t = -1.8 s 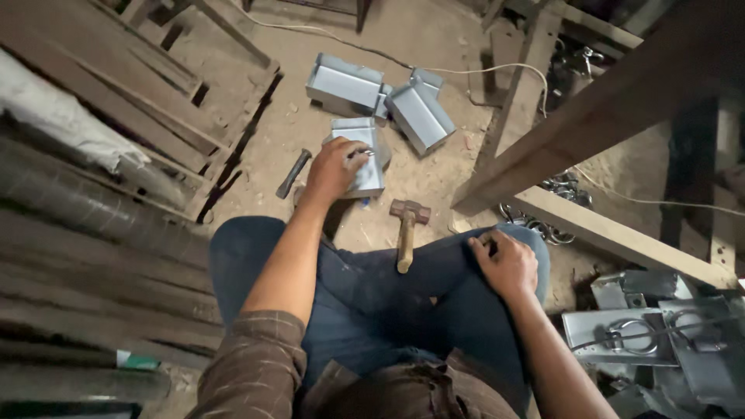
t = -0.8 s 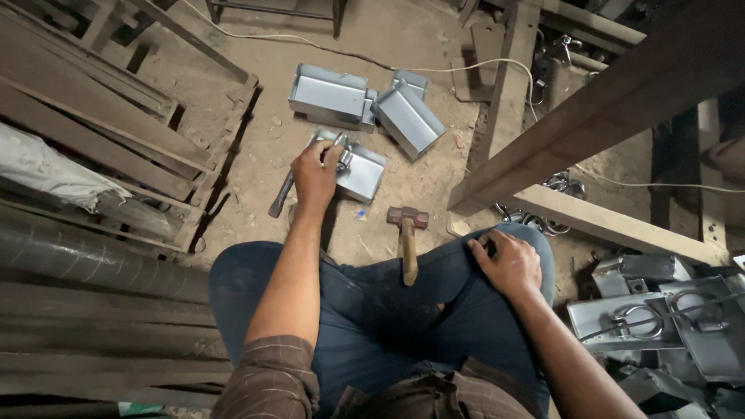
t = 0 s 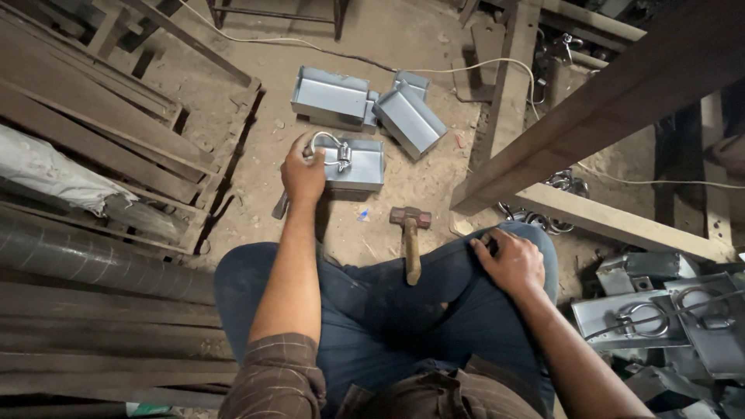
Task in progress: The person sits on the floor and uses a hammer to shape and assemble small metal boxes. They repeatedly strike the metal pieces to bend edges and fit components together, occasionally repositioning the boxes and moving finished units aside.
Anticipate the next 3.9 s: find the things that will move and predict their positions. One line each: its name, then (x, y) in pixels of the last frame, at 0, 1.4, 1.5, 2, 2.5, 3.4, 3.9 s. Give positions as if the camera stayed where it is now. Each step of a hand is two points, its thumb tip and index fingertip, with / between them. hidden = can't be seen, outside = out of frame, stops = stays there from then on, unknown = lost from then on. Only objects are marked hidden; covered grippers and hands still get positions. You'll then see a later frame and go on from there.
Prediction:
left hand: (321, 151)/(311, 132) (308, 153)/(312, 147) (308, 153)/(313, 147) (313, 155)/(312, 153) (321, 152)/(312, 152) (332, 152)/(328, 143) (346, 156)/(351, 152)
right hand: (473, 244)/(486, 241) (471, 245)/(487, 242) (471, 245)/(486, 241) (472, 244)/(486, 242) (586, 326)/(579, 339) (439, 231)/(448, 221) (394, 250)/(414, 216)

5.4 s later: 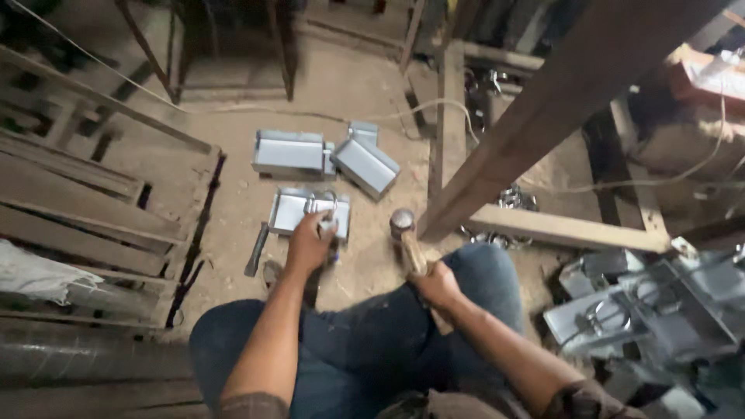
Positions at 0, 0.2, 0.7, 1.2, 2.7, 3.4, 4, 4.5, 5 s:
metal box with ring handle: (310, 214) (326, 212) (326, 212) (318, 202) (308, 208) (312, 212) stops
left hand: (336, 226)/(330, 211) (339, 236)/(338, 224) (334, 250)/(334, 239) (334, 247)/(330, 233) (315, 249)/(319, 234) (321, 246)/(328, 233) (322, 248)/(329, 232) (323, 250)/(330, 235) (330, 256)/(330, 238)
right hand: (409, 273)/(418, 281) (411, 266)/(422, 274) (403, 266)/(414, 278) (393, 271)/(402, 290) (392, 273)/(400, 287) (396, 271)/(405, 284) stops

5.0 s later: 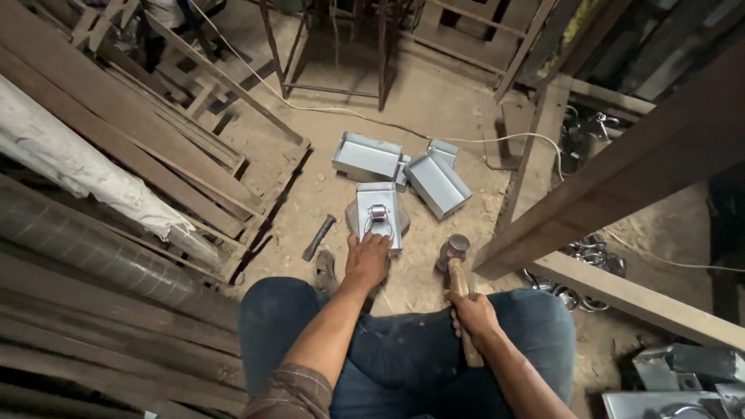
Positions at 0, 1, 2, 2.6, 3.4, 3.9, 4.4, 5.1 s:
wooden-handled hammer: (459, 283) (460, 285) (459, 284) (461, 282) (425, 233) (398, 234) (463, 156) (407, 223)
right hand: (447, 292)/(452, 308) (448, 292)/(453, 308) (447, 292)/(453, 308) (452, 282)/(456, 308) (418, 240)/(424, 264) (395, 242)/(401, 257) (448, 179)/(431, 199) (399, 224)/(409, 253)

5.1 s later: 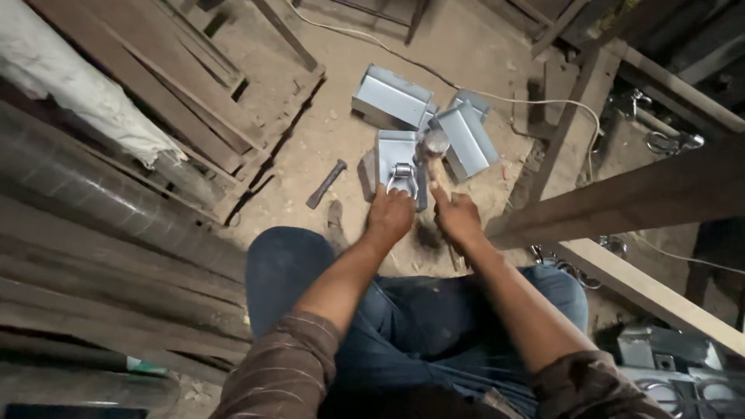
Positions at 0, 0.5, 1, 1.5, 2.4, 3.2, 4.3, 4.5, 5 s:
metal box with ring handle: (400, 169) (398, 161) (396, 153) (397, 172) (405, 170) (386, 179) (399, 173) stops
wooden-handled hammer: (440, 183) (430, 173) (427, 179) (435, 181) (462, 240) (443, 252) stops
left hand: (405, 210)/(406, 210) (405, 207)/(404, 206) (405, 211)/(406, 212) (404, 213)/(404, 215) (412, 214)/(417, 202) (385, 134)/(391, 129) (399, 213)/(408, 199) (392, 218)/(402, 207) (397, 214)/(412, 182)
right hand: (433, 183)/(436, 215) (425, 184)/(437, 212) (425, 194)/(433, 202) (420, 191)/(435, 210) (450, 248)/(462, 245) (415, 277)/(417, 268) stops

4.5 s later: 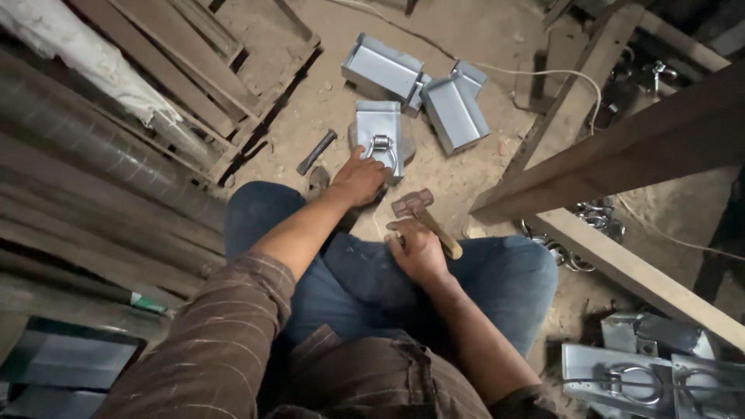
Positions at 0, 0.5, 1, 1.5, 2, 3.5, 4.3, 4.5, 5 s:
metal box with ring handle: (380, 139) (375, 139) (378, 137) (378, 136) (374, 144) (381, 140) (383, 124) (374, 135) (364, 146)
left hand: (375, 185)/(386, 175) (378, 180)/(392, 148) (379, 179)/(394, 148) (387, 164)/(395, 138) (371, 101)/(378, 95) (413, 179)/(405, 168) (357, 112)/(360, 109) (343, 129)/(346, 127) (327, 136)/(333, 140)

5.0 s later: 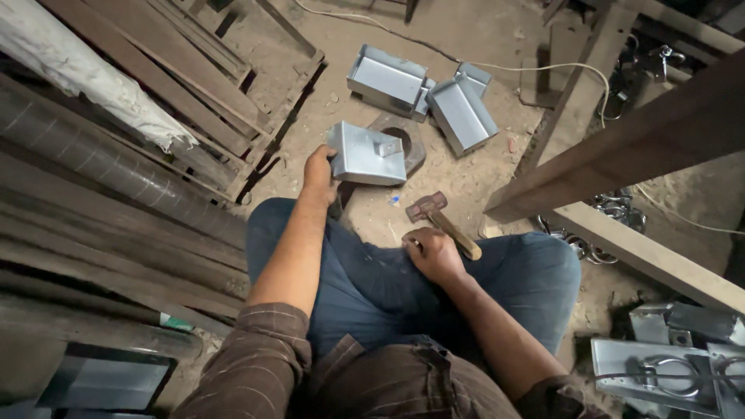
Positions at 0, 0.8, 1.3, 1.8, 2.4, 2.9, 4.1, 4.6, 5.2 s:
metal box with ring handle: (368, 155) (381, 165) (384, 170) (395, 169) (385, 161) (396, 151) (389, 137) (384, 145) (390, 140)
wooden-handled hammer: (442, 222) (442, 222) (438, 220) (437, 220) (459, 203) (483, 192) (459, 186) (478, 249) (475, 243)
left hand: (331, 149)/(337, 152) (363, 141)/(367, 148) (379, 151)/(376, 161) (354, 148)/(363, 162) (372, 138)/(374, 161) (395, 126)/(389, 143) (391, 115)/(386, 126) (376, 120)/(377, 128) (387, 128)/(375, 133)
right hand: (408, 245)/(407, 240) (425, 222)/(431, 208) (431, 246)/(445, 222) (438, 236)/(443, 230) (447, 203)/(453, 215) (464, 198)/(463, 202) (452, 160)/(447, 190) (463, 226)/(464, 242) (460, 226)/(463, 242)

